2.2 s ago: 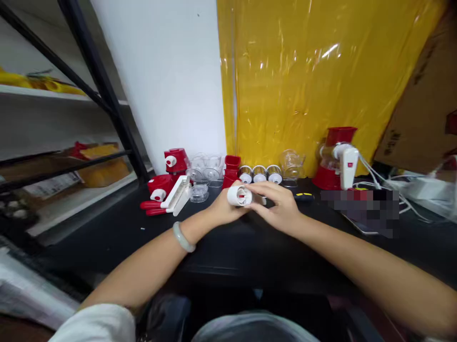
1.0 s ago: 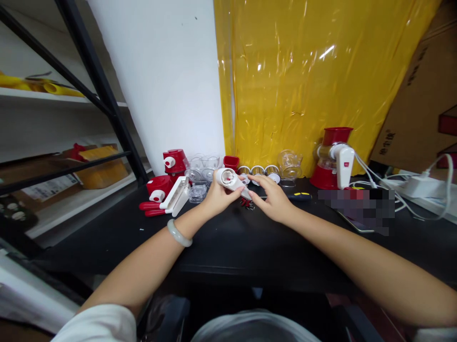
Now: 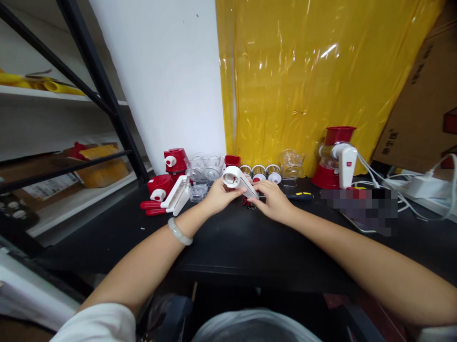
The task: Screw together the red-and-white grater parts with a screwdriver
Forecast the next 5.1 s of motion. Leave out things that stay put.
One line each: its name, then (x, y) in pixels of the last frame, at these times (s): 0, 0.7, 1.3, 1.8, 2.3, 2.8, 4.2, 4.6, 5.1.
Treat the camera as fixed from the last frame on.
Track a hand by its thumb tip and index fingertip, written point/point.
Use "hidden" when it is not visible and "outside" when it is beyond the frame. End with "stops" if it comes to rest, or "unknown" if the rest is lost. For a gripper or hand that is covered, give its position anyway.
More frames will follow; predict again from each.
white grater crank handle: (239, 181) (243, 184) (245, 186) (242, 183) (248, 186) (250, 189) (243, 186) (235, 179) (236, 181)
black and yellow screwdriver: (293, 196) (293, 196) (293, 196) (293, 196) (293, 196) (293, 196) (285, 193) (285, 190) (280, 190)
left hand: (250, 191)/(248, 179) (250, 191)/(247, 180) (252, 192)/(247, 181) (250, 189)/(246, 180) (247, 193)/(248, 189) (249, 196)/(249, 190) (243, 195)/(240, 190) (239, 192)/(235, 179) (239, 196)/(236, 179)
right hand: (248, 199)/(250, 195) (248, 198)/(250, 200) (248, 197)/(254, 203) (248, 196)/(252, 195) (251, 195)/(249, 170) (250, 195)/(249, 182) (289, 198)/(284, 194) (287, 196)/(283, 191) (283, 195)/(278, 190)

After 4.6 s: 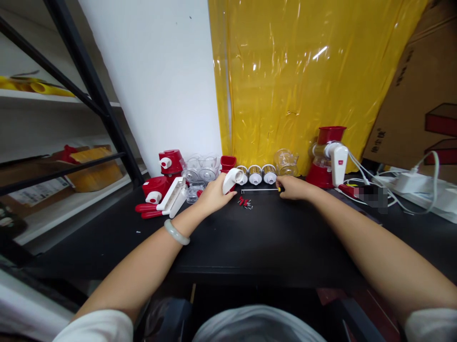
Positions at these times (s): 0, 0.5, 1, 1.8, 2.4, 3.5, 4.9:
white grater crank handle: (231, 180) (232, 182) (233, 182) (233, 183) (241, 187) (231, 183) (231, 184)
black and yellow screwdriver: (280, 189) (275, 189) (272, 190) (275, 188) (280, 188) (275, 179) (274, 179)
left hand: (236, 193)/(231, 180) (235, 197)/(232, 180) (236, 197)/(234, 183) (235, 198)/(234, 182) (240, 201)/(241, 187) (233, 196)/(233, 184) (233, 195)/(233, 182)
right hand: (283, 195)/(279, 190) (279, 195)/(274, 189) (276, 196)/(272, 191) (278, 193)/(274, 189) (282, 193)/(279, 188) (279, 181)/(273, 178) (280, 182)/(274, 179)

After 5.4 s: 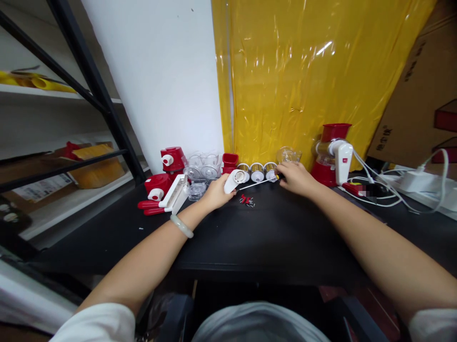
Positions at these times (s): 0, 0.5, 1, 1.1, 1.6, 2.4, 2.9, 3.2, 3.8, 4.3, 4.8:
white grater crank handle: (233, 181) (232, 181) (232, 182) (232, 181) (232, 182) (232, 182) (231, 180) (232, 181) (232, 182) (233, 183) (225, 174)
black and yellow screwdriver: (276, 177) (276, 175) (274, 173) (274, 173) (275, 174) (274, 175) (274, 174) (274, 173) (273, 173) (274, 174) (280, 167)
left hand: (235, 193)/(236, 179) (234, 192)/(236, 178) (233, 192)/(236, 178) (233, 192)/(236, 178) (232, 193)/(235, 178) (232, 194)/(234, 179) (232, 194)/(233, 179) (232, 195)/(234, 180) (232, 195)/(234, 180) (232, 196)/(233, 180) (231, 181)/(225, 175)

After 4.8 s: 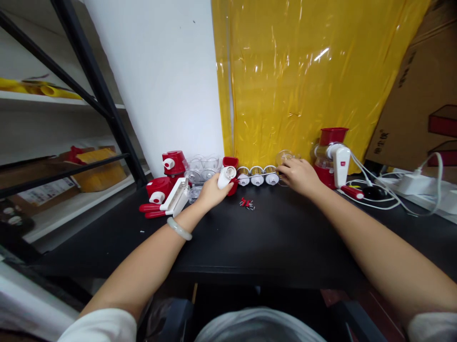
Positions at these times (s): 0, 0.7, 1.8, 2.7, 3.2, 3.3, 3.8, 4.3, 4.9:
black and yellow screwdriver: (279, 170) (281, 167) (275, 174) (275, 175) (276, 176) (276, 177) (278, 177) (278, 176) (284, 182)
right hand: (282, 174)/(277, 171) (285, 170)/(278, 165) (278, 178)/(273, 172) (277, 179)/(272, 173) (277, 180)/(271, 171) (278, 181)/(273, 172) (278, 181)/(279, 175) (289, 171)/(292, 168) (298, 171)/(302, 175)

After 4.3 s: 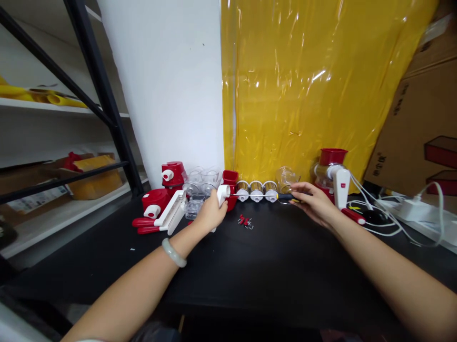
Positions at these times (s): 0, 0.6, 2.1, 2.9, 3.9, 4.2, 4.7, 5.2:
white grater crank handle: (221, 197) (226, 199) (230, 205) (226, 207) (226, 208) (225, 207) stops
black and yellow screwdriver: (280, 196) (286, 202) (292, 203) (287, 205) stops
left hand: (226, 202)/(221, 199) (232, 205)/(226, 202) (235, 212)/(232, 196) (234, 210)/(231, 194) (236, 211)/(233, 195) (236, 209)/(232, 194) (235, 208)/(231, 193) (234, 206)/(230, 190)
right hand: (292, 193)/(294, 189) (300, 192)/(304, 196) (302, 196)/(306, 200) (297, 197)/(301, 202) (306, 189)/(302, 195) (300, 196)/(303, 193) (299, 194)/(300, 201) (298, 204)/(301, 200)

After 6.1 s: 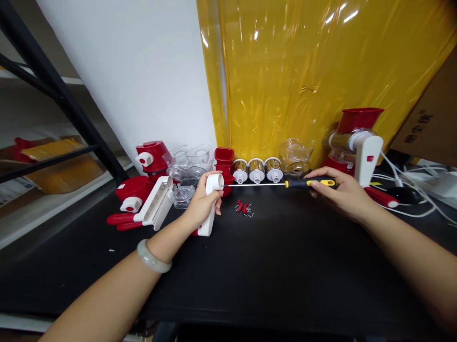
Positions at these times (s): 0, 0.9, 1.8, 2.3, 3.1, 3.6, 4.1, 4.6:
right hand: (308, 184)/(307, 178) (320, 177)/(317, 175) (315, 172)/(314, 179) (321, 177)/(310, 173) (315, 176)/(307, 174) (313, 173)/(306, 176) (315, 181)/(310, 174) (310, 176)/(306, 177)

